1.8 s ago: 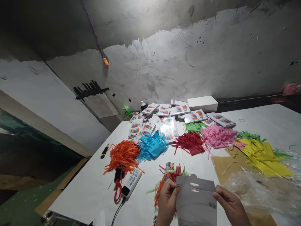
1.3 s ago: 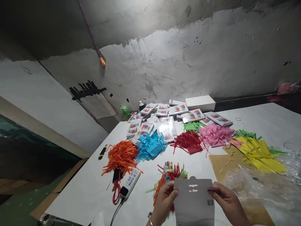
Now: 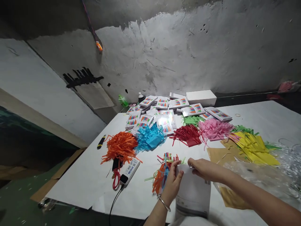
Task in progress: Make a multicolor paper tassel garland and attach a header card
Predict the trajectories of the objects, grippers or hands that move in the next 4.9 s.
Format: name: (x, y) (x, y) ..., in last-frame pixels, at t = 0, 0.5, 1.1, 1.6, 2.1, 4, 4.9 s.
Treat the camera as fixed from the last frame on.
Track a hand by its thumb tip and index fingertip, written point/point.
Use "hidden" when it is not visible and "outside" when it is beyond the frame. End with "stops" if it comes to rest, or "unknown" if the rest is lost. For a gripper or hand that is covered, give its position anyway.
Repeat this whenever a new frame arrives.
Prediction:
white card package with hang-slot flap: (193, 190) (193, 191) (193, 192) (193, 193) (194, 196) (199, 201) (190, 194)
left hand: (182, 169)/(181, 162) (183, 169)/(184, 164) (185, 171)/(185, 166) (187, 171)/(186, 168) unknown
right hand: (196, 172)/(190, 168) (195, 170)/(190, 168) (195, 169)/(191, 167) (194, 169)/(191, 170) (195, 176)/(201, 178) (207, 176)/(203, 182) (203, 170)/(193, 172)

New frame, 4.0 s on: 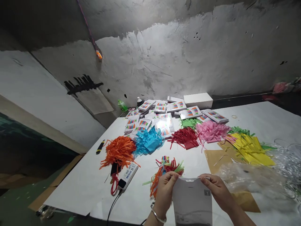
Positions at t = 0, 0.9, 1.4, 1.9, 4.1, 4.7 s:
white card package with hang-slot flap: (192, 203) (184, 197) (193, 183) (199, 175) (206, 161) (203, 157)
crumpled clear plastic bag: (251, 181) (251, 181) (257, 178) (262, 170) stops
right hand: (201, 179)/(197, 184) (196, 172)/(188, 174) (222, 182)/(222, 182) (217, 158)/(217, 156) (216, 145)/(214, 145) (222, 145)/(220, 144)

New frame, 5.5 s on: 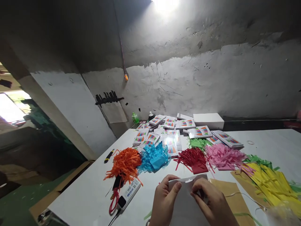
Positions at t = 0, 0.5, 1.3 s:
right hand: (195, 192)/(194, 195) (195, 195)/(195, 198) (194, 187)/(193, 189)

